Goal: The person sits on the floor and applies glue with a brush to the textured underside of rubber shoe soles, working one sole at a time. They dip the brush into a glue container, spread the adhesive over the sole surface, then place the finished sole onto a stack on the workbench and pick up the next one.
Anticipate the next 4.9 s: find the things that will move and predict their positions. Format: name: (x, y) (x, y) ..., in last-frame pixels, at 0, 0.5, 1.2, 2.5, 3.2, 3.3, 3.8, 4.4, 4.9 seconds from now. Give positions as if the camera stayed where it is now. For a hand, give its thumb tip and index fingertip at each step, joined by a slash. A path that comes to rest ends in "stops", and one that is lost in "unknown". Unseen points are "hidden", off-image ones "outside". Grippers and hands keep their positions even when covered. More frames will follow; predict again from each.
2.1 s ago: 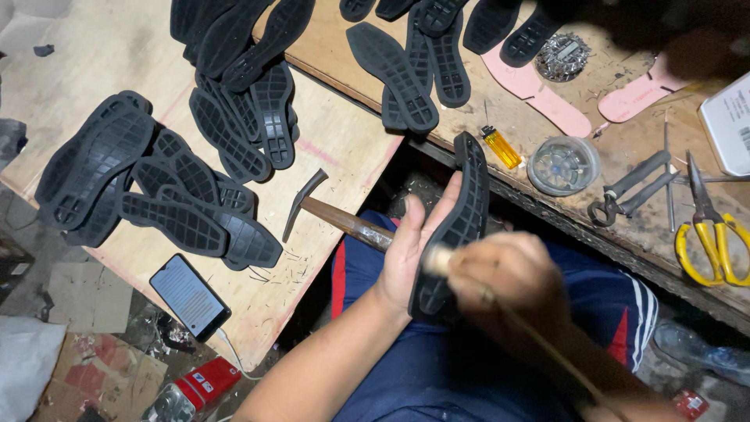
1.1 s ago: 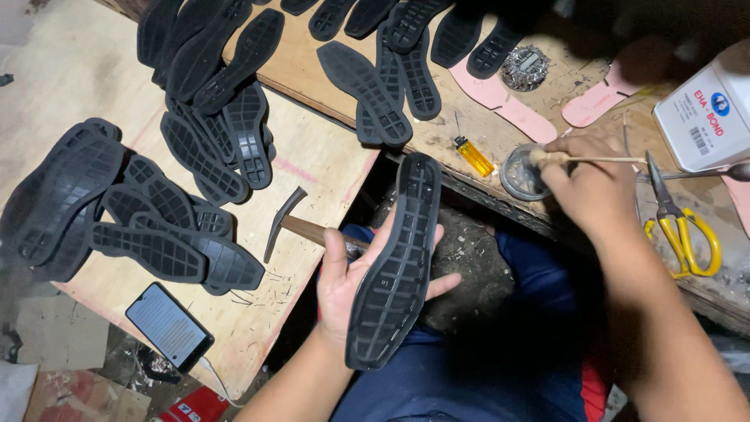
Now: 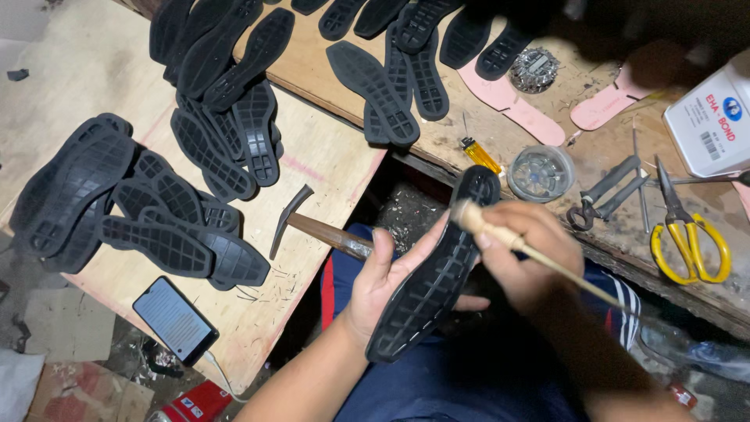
black rubber shoe sole: (438, 265) (433, 227) (405, 204) (425, 228) (419, 266) (409, 268) (406, 291) (408, 304) (389, 292)
glue brush with long wooden stick handle: (537, 256) (478, 340) (478, 348) (511, 261) (547, 245) (516, 301) (532, 287) (537, 267) (520, 303)
left hand: (374, 226)/(458, 211) (376, 193)/(449, 170) (344, 167)/(408, 134) (351, 186)/(446, 168) (393, 241)/(444, 202) (384, 244)/(438, 210) (375, 266)/(440, 234) (375, 290)/(439, 251) (353, 275)/(421, 236)
right hand: (473, 242)/(480, 222) (426, 315)/(428, 296) (430, 320)/(422, 303) (463, 258)/(469, 246) (485, 226)/(489, 211) (459, 274)/(465, 263) (473, 258)/(485, 251) (485, 243)/(498, 230) (467, 282)/(475, 263)

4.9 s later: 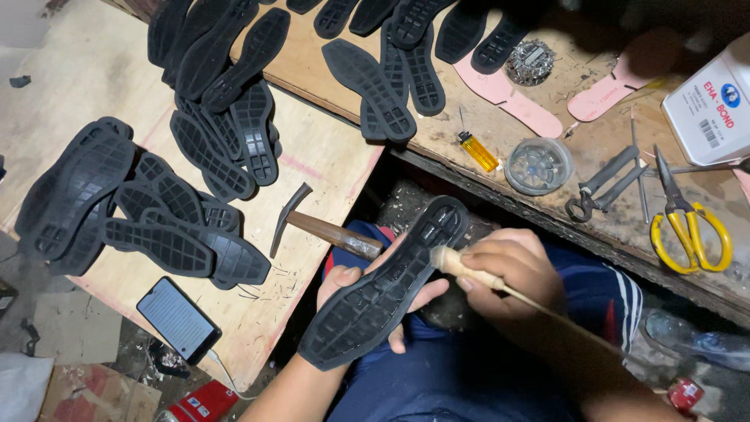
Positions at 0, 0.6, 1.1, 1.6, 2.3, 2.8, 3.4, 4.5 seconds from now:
black rubber shoe sole: (384, 285) (391, 259) (386, 215) (327, 213) (280, 95) (243, 99) (271, 89) (271, 89)
glue brush with long wooden stick handle: (518, 295) (499, 313) (474, 337) (537, 276) (559, 297) (560, 286) (481, 286) (460, 312)
left hand: (351, 271)/(419, 231) (363, 241)/(416, 209) (374, 195)/(409, 156) (312, 200)/(325, 156) (282, 86)/(283, 77) (292, 69)/(287, 46) (446, 235)/(468, 228) (443, 254)/(462, 280)
right hand: (465, 275)/(472, 256) (443, 307)/(443, 294) (408, 329)/(406, 309) (474, 260)/(479, 242) (503, 283)/(502, 273) (496, 269)/(495, 271) (476, 276)/(478, 261) (465, 324)/(451, 319)

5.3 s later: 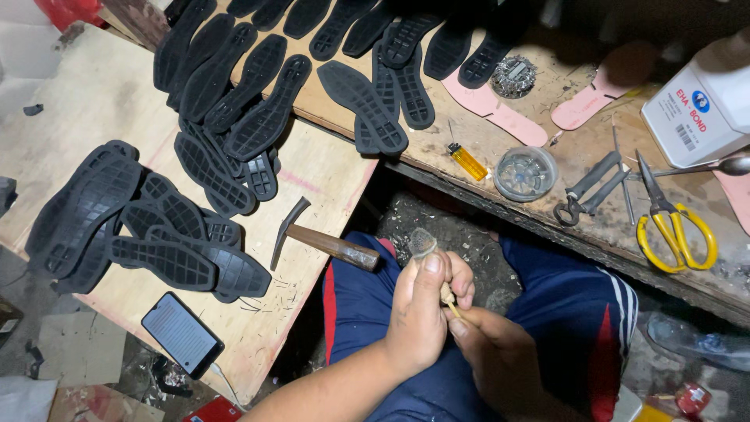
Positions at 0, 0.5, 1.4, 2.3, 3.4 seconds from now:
glue brush with long wooden stick handle: (455, 311) (450, 283) (446, 292) (446, 277) (542, 267)
left hand: (430, 251)/(451, 284) (426, 247)/(445, 258) (425, 252)/(450, 270) (423, 249)/(447, 249) (462, 280)/(456, 269)
right hand: (460, 325)/(446, 318) (453, 300)/(451, 278) (454, 302)/(454, 298) (455, 292)/(447, 289) (510, 260)/(507, 246)

